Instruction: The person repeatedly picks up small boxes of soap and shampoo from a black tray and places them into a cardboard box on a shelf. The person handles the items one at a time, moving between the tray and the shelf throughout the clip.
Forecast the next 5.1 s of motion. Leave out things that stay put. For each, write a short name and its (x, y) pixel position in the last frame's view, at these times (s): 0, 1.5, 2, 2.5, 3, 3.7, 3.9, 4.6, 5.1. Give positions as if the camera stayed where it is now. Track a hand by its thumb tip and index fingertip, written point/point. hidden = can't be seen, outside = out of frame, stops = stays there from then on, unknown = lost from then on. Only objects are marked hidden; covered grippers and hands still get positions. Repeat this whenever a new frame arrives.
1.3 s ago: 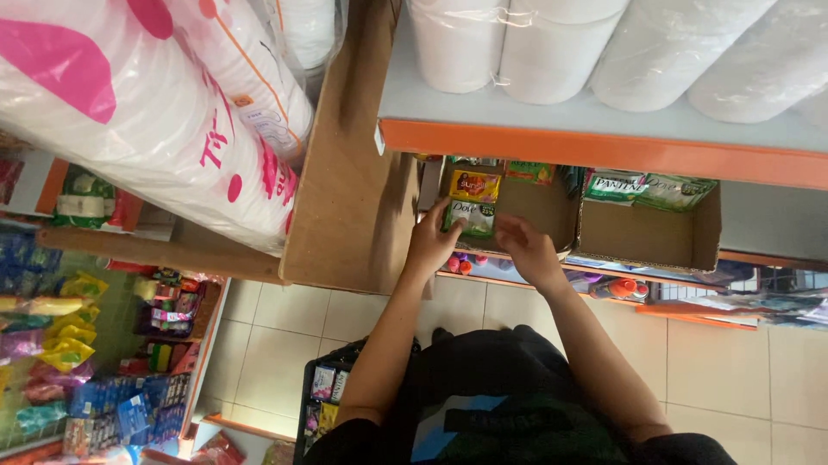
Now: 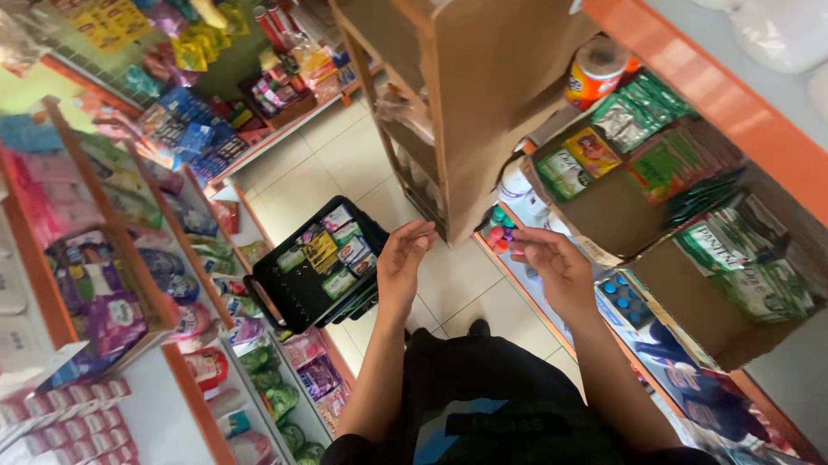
left hand: (424, 238)/(421, 221) (192, 326)/(193, 306) (172, 286)/(169, 270) (180, 260)/(173, 250) (201, 257)/(201, 249) (278, 265)/(275, 262) (284, 264)/(279, 263) (281, 261)/(282, 259) (258, 261)/(259, 257)
right hand: (528, 250)/(524, 229) (296, 292)/(294, 273) (267, 233)/(262, 217) (257, 201)/(250, 188) (255, 207)/(253, 198) (288, 251)/(287, 239) (284, 255)/(288, 248) (284, 256)/(291, 250) (279, 249)/(282, 236)

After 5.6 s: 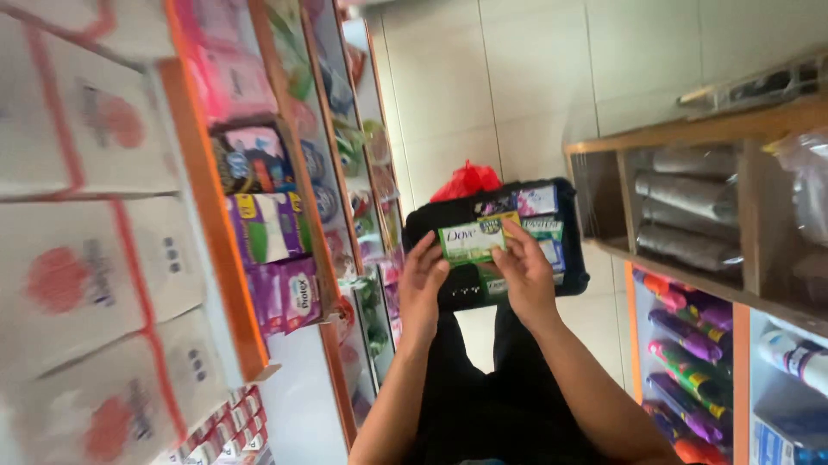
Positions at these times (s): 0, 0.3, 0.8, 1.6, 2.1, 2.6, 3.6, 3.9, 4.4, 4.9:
green and white Dove sachet: (472, 240) (484, 249) (510, 270) (596, 331) (578, 413) outside outside outside outside outside
left hand: (447, 264)/(430, 233) (459, 286)/(442, 246) (488, 328)/(460, 267) (579, 403)/(543, 327) outside/(540, 427) outside outside outside outside outside
right hand: (497, 253)/(506, 220) (516, 270)/(523, 229) (563, 306)/(561, 248) (666, 374)/(655, 314) (632, 444)/(639, 395) outside outside outside outside outside

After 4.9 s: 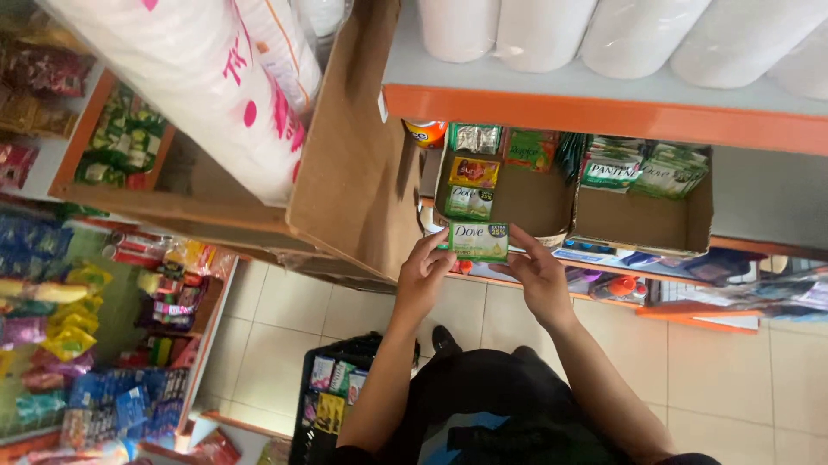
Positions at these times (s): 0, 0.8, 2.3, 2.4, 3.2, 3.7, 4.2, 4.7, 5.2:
green and white Dove sachet: (479, 240) (470, 205) stops
left hand: (452, 259)/(446, 231) (460, 205)/(453, 191) (452, 264)/(444, 242) (454, 277)/(443, 257) (415, 398)/(398, 376) outside outside outside outside
right hand: (512, 260)/(514, 228) (488, 223)/(492, 201) (540, 256)/(525, 232) (544, 263)/(525, 239) (495, 333)/(471, 313) (428, 453)/(405, 430) outside outside/(297, 458) (287, 430)/(274, 423)

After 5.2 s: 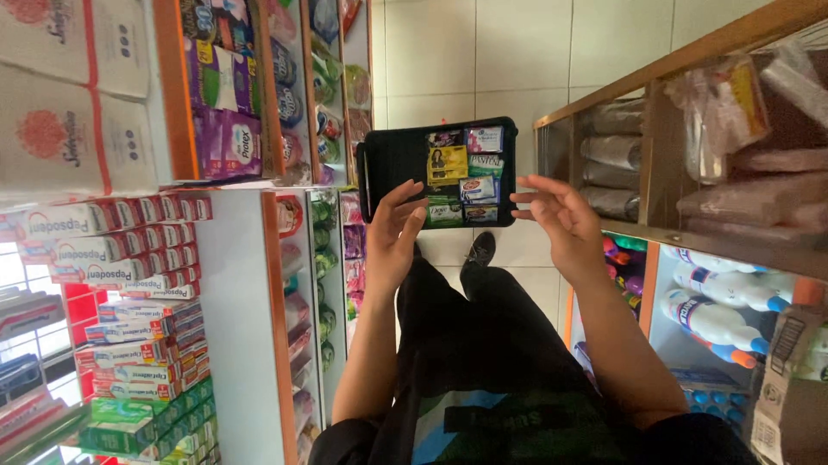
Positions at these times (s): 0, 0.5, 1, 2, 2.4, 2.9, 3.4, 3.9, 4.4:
yellow Sunsilk sachet: (446, 163) (446, 163) (446, 163) (449, 158) (450, 152) (451, 151) (459, 166) (468, 181) (490, 207)
left hand: (419, 213)/(412, 185) (416, 168)/(408, 145) (426, 163)/(420, 152) (433, 159)/(431, 149) (429, 157)/(427, 148) (424, 160)/(421, 145) (424, 185)/(419, 151) (423, 199)/(424, 157) (441, 210)/(458, 170)
right hand: (537, 205)/(532, 179) (500, 164)/(499, 149) (480, 156)/(480, 147) (468, 156)/(465, 148) (469, 155)/(471, 145) (475, 163)/(483, 139) (489, 190)/(502, 160) (497, 224)/(516, 185) (508, 263)/(536, 232)

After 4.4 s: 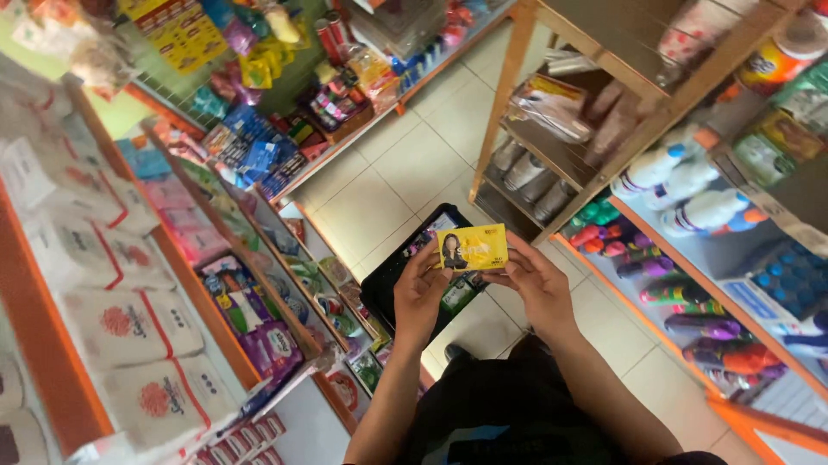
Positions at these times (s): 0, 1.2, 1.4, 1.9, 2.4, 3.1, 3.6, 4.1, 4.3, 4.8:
yellow Sunsilk sachet: (471, 247) (733, 317) (775, 330) (823, 312) outside outside outside outside outside outside
left hand: (441, 270)/(431, 239) (687, 324)/(684, 288) (726, 335)/(723, 297) (772, 312)/(770, 275) (792, 234)/(807, 203) (809, 180)/(820, 164) outside outside outside outside
right hand: (510, 266)/(509, 235) (789, 363)/(804, 327) outside outside outside outside outside outside outside outside

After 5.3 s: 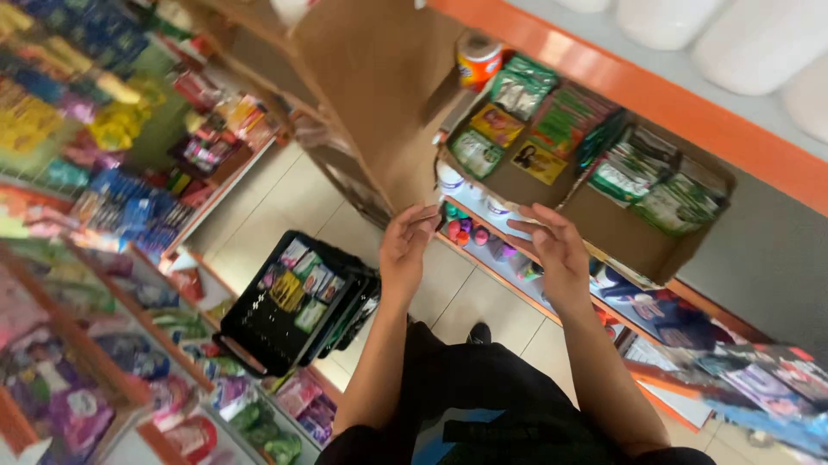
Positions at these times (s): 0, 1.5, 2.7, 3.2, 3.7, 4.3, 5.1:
left hand: (425, 228)/(422, 206) (184, 363)/(180, 344) (160, 314)/(152, 304) (181, 303)/(173, 297) (242, 303)/(239, 296) (270, 299)/(270, 294) (270, 297)/(272, 293)
right hand: (540, 233)/(537, 208) (299, 311)/(292, 288) (225, 229)/(219, 220) (231, 243)/(229, 237) (265, 255)/(268, 252) (288, 271)/(287, 269) (285, 274)/(284, 266)

